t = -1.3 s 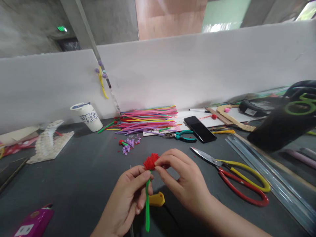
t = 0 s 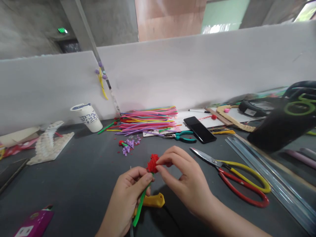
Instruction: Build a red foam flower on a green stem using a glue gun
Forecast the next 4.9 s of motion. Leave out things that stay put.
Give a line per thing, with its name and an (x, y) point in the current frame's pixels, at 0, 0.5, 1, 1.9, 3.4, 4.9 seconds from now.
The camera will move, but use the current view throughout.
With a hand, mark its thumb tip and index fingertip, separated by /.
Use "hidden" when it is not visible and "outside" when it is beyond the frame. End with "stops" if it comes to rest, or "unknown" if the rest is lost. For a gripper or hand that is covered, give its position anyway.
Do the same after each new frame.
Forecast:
red foam flower on green stem: (149, 177) (149, 177) (148, 176) (173, 146) (169, 152) (157, 172)
left hand: (154, 172)/(151, 183) (153, 170)/(150, 182) (152, 169)/(151, 182) (145, 171)/(152, 164) (137, 158)/(137, 178) (153, 172)/(153, 175)
right hand: (159, 164)/(156, 168) (160, 163)/(157, 165) (159, 165)/(156, 169) (166, 152)/(163, 156) (164, 158)/(165, 167) (155, 179)/(154, 188)

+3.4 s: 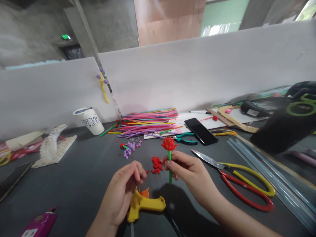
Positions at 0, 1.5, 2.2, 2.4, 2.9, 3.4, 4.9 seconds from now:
red foam flower on green stem: (169, 155) (157, 175) (177, 150) (187, 141) (179, 153) (162, 177) (148, 170)
left hand: (137, 161)/(138, 182) (153, 176)/(154, 179) (124, 162)/(120, 173) (103, 152)/(98, 169) (121, 155)/(121, 148) (138, 174)/(141, 170) (153, 173)/(150, 171)
right hand: (165, 161)/(165, 170) (155, 183)/(155, 192) (174, 156)/(168, 159) (184, 144)/(179, 147) (179, 159)/(175, 166) (162, 186)/(159, 193) (150, 180)/(149, 189)

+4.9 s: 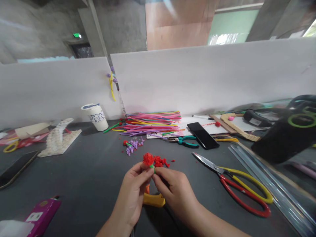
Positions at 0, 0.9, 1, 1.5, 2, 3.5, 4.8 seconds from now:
red foam flower on green stem: (151, 166) (126, 157) (129, 160) (140, 164) (140, 165) (140, 166) (134, 160)
yellow hot glue gun: (150, 199) (162, 172) (173, 169) (177, 189) (177, 188) (177, 187) (145, 192)
left hand: (156, 168)/(154, 167) (129, 154)/(131, 159) (130, 154)/(133, 161) (142, 160)/(142, 168) (143, 160)/(142, 169) (142, 159)/(144, 171) (138, 156)/(137, 162)
right hand: (153, 175)/(150, 184) (161, 175)/(160, 178) (163, 171)/(166, 178) (164, 191)/(176, 202) (163, 189)/(177, 201) (165, 184)/(178, 200) (153, 177)/(148, 174)

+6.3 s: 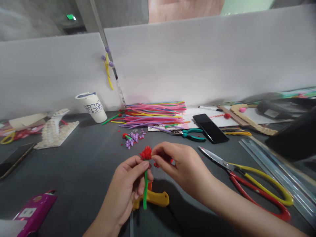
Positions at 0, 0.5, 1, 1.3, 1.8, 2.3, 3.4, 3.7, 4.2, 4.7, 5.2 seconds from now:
red foam flower on green stem: (146, 167) (146, 167) (144, 167) (144, 167) (145, 167) (141, 170) (139, 172) (140, 171) (139, 171) (139, 170) (137, 164)
small red foam petal: (151, 157) (150, 157) (150, 156) (150, 156) (151, 157) (151, 170) (150, 172) (150, 172) (150, 172) (149, 169) hidden
left hand: (151, 160)/(148, 171) (150, 160)/(148, 172) (150, 161)/(146, 172) (149, 161)/(145, 174) (150, 161)/(146, 175) (142, 174)/(144, 168) (139, 177)/(149, 174) (140, 176)/(149, 171) (139, 175)/(147, 173) (139, 173)/(145, 174) (140, 167)/(140, 171)
right hand: (154, 157)/(152, 159) (153, 156)/(152, 158) (155, 157)/(154, 164) (154, 157)/(153, 162) (154, 159)/(154, 164) (161, 172)/(158, 177) (152, 173)/(147, 181) (151, 170)/(147, 181) (151, 169)/(149, 181) (150, 172)/(151, 176) (151, 162)/(153, 170)

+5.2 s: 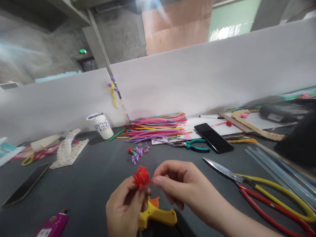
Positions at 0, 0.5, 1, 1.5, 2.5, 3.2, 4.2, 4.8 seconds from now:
red foam flower on green stem: (142, 180) (148, 186) (149, 187) (148, 186) (138, 173) (142, 176) stops
yellow hot glue gun: (153, 213) (153, 213) (153, 213) (153, 213) (143, 216) (179, 197) (174, 197) (173, 198)
left hand: (144, 183)/(145, 186) (153, 179)/(152, 193) (156, 180)/(151, 196) (154, 179)/(150, 194) (139, 167)/(144, 173) (144, 169)/(147, 179) stops
right hand: (152, 178)/(155, 185) (155, 177)/(150, 177) (156, 177)/(155, 179) (158, 178)/(152, 180) (160, 221)/(150, 212) (169, 201)/(176, 213) (169, 199)/(182, 212) (168, 199)/(183, 214)

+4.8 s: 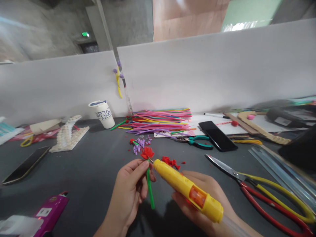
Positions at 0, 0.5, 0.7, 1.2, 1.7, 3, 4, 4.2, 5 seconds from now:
red foam flower on green stem: (148, 167) (148, 167) (146, 165) (135, 159) (141, 161) (149, 166) (158, 174) (157, 174) (152, 171)
yellow hot glue gun: (188, 189) (186, 188) (185, 187) (147, 199) (155, 203) stops
small red foam petal: hidden hidden hidden hidden hidden (161, 163) (164, 163) (163, 163) (165, 172)
left hand: (151, 160)/(153, 171) (150, 160)/(151, 171) (148, 159)/(149, 168) (138, 153)/(140, 157) (144, 154)/(147, 159) (152, 160)/(153, 163) (163, 169)/(160, 176) (162, 169)/(160, 176) (149, 174)/(156, 177)
right hand: (174, 190)/(188, 205) (174, 189)/(188, 202) (174, 189)/(188, 203) (159, 209)/(150, 204) (173, 171)/(169, 175) (163, 163)/(163, 167) (167, 164)/(165, 170) (167, 165)/(164, 168) (170, 172)/(167, 174)

